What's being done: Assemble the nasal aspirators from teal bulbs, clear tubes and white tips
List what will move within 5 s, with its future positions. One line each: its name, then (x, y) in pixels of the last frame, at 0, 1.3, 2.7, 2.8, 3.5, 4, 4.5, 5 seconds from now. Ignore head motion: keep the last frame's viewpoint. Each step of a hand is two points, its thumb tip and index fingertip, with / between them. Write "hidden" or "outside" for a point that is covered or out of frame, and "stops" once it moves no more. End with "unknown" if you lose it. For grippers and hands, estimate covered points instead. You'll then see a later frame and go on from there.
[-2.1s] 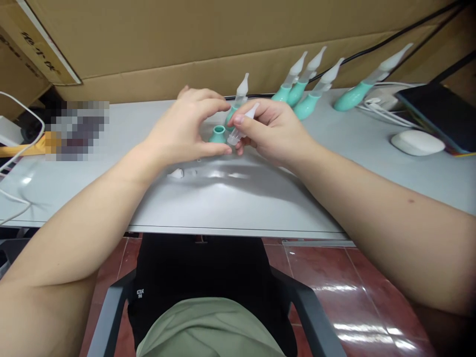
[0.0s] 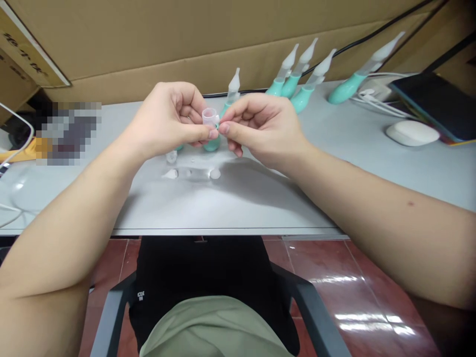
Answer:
clear tube: (210, 121) (215, 120) (214, 136) (214, 142) (209, 156) stops
white tip: (215, 175) (215, 175) (215, 175) (215, 175) (215, 175) (216, 171) (227, 125) (225, 119)
left hand: (236, 143)/(206, 122) (245, 128)/(212, 126) (214, 146)/(212, 144) (212, 151)/(210, 150) (196, 159)/(206, 150) (211, 172)/(211, 177) (241, 130)/(214, 135) (253, 120)/(221, 123)
right hand: (199, 129)/(224, 127) (210, 117)/(231, 124) (222, 142)/(236, 135) (221, 153)/(231, 146) (222, 153)/(229, 154) (218, 143)/(229, 144) (219, 109)/(232, 113) (205, 125)/(232, 109)

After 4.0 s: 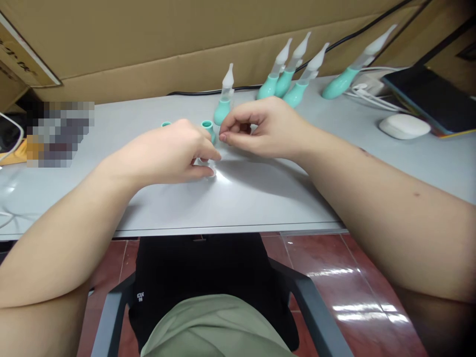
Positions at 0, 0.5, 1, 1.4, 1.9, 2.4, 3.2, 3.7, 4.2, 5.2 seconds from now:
white tip: (211, 170) (221, 122) (218, 116) (218, 111) (218, 118) (217, 107) (217, 110) (202, 136) (203, 167) (201, 171)
clear tube: (227, 93) (227, 93) (227, 93) (227, 93) (227, 93) (227, 93) (227, 93) (227, 93) (227, 93) (235, 87)
white tip: (228, 77) (228, 77) (228, 77) (228, 77) (228, 77) (228, 77) (228, 77) (228, 77) (228, 77) (239, 67)
left hand: (206, 171)/(207, 175) (234, 126)/(208, 132) (246, 116)/(215, 120) (237, 111)/(219, 120) (231, 122)/(213, 125) (223, 112)/(211, 117) (219, 115)/(209, 117) (205, 142)/(204, 142) (194, 172)/(201, 173) (223, 114)/(201, 112)
right hand: (213, 140)/(224, 142) (212, 106)/(226, 109) (198, 122)/(226, 105) (203, 127)/(224, 111) (202, 132)/(226, 116) (202, 109)/(219, 110) (204, 112)/(232, 109) (216, 155)/(220, 148) (216, 178)/(218, 176) (213, 106)/(237, 98)

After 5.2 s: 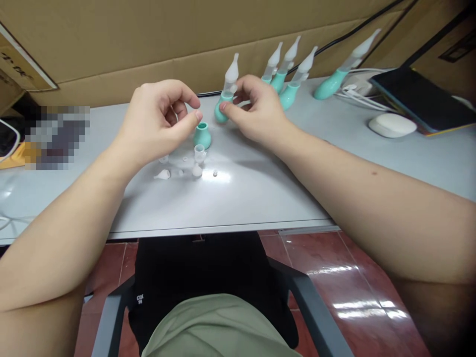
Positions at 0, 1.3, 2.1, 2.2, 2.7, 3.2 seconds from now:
teal bulb: (222, 109) (239, 122) (243, 127) (244, 127) (240, 136) (238, 131)
clear tube: (229, 89) (212, 124) (216, 131) (216, 131) (219, 131) (219, 119)
white tip: (232, 70) (187, 120) hidden hidden hidden hidden
left hand: (217, 116)/(196, 114) (240, 114)/(211, 135) (228, 132)/(203, 144) (227, 134)/(203, 142) (222, 136)/(218, 135) (213, 127)/(211, 125)
right hand: (208, 108)/(232, 100) (205, 143)/(217, 131) (218, 159)/(223, 140) (219, 159)/(225, 140) (223, 161)/(217, 146) (223, 137)/(229, 122)

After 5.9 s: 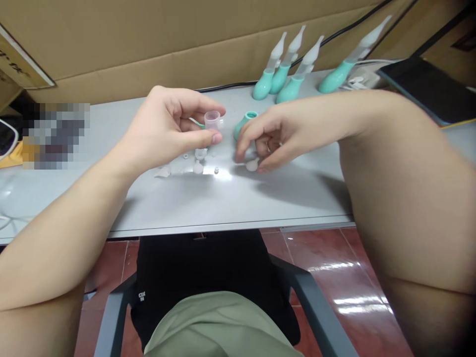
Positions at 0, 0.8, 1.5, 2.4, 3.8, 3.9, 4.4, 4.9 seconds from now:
clear tube: (213, 125) (215, 106) (226, 121) (223, 115) (227, 128) (234, 132) (246, 146) (244, 149)
small clear ring cap: hidden (224, 102) (233, 119) (230, 116) (260, 153) stops
left hand: (232, 137)/(225, 119) (235, 113)/(226, 105) (247, 136)/(231, 131) (249, 123)/(228, 104) (234, 148)/(228, 94) (234, 152)/(234, 99) (217, 121)/(218, 110) (221, 127)/(217, 113)
right hand: (220, 92)/(225, 100) (196, 105)/(222, 114) (226, 121)/(238, 127) (211, 115)/(232, 118) (232, 143)/(229, 113) (219, 152)/(214, 129) (241, 148)/(243, 147) (253, 165)/(250, 159)

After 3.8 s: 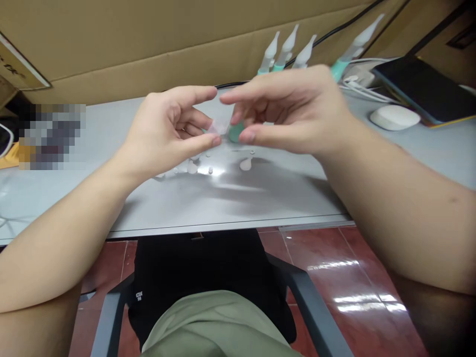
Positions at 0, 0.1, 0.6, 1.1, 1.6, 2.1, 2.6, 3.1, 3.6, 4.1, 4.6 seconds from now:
clear tube: (217, 128) (223, 132) (239, 145) (236, 149) stops
white tip: (246, 165) (246, 165) (246, 165) (246, 163) (230, 124) (214, 122) (214, 129) (215, 138) (216, 119) (216, 124) (218, 125)
left hand: (226, 148)/(221, 94) (226, 152)/(227, 99) (208, 121)/(211, 110) (212, 127)/(210, 112) (217, 158)/(252, 122) (228, 131)/(220, 128) (221, 138)/(212, 138) (214, 146)/(203, 151) (228, 128)/(217, 129) (223, 129)/(215, 138) (231, 131)/(216, 139)
right hand: (222, 143)/(220, 113) (211, 152)/(207, 128) (235, 148)/(238, 147) (248, 164)/(244, 158) (220, 131)/(237, 118) (214, 128)/(226, 121) (211, 135)/(217, 129) (208, 154)/(223, 140) (209, 123)/(217, 127) (212, 128)/(219, 128) (204, 138)/(224, 129)

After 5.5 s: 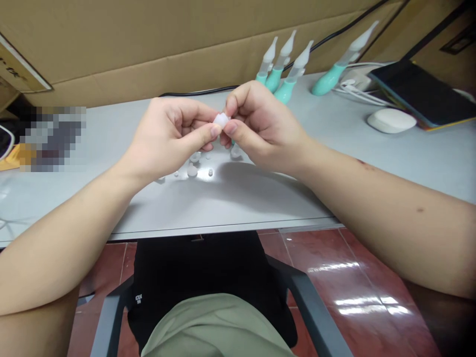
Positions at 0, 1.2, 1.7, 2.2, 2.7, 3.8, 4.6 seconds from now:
white tip: (221, 121) (222, 133) (237, 168) stops
white tip: (158, 176) (158, 176) (158, 176) (158, 176) (158, 176) (159, 174) (155, 128)
left hand: (237, 125)/(221, 129) (213, 133)/(225, 141) (224, 164)/(230, 172) (206, 104)/(213, 107) (158, 131)/(154, 119) (150, 179)/(152, 177) (156, 138)/(157, 139)
right hand: (210, 126)/(225, 124) (249, 132)/(234, 133) (260, 169)/(250, 174) (248, 173)/(254, 165) (225, 119)/(229, 126) (177, 168)/(186, 174) (162, 112)/(162, 124)

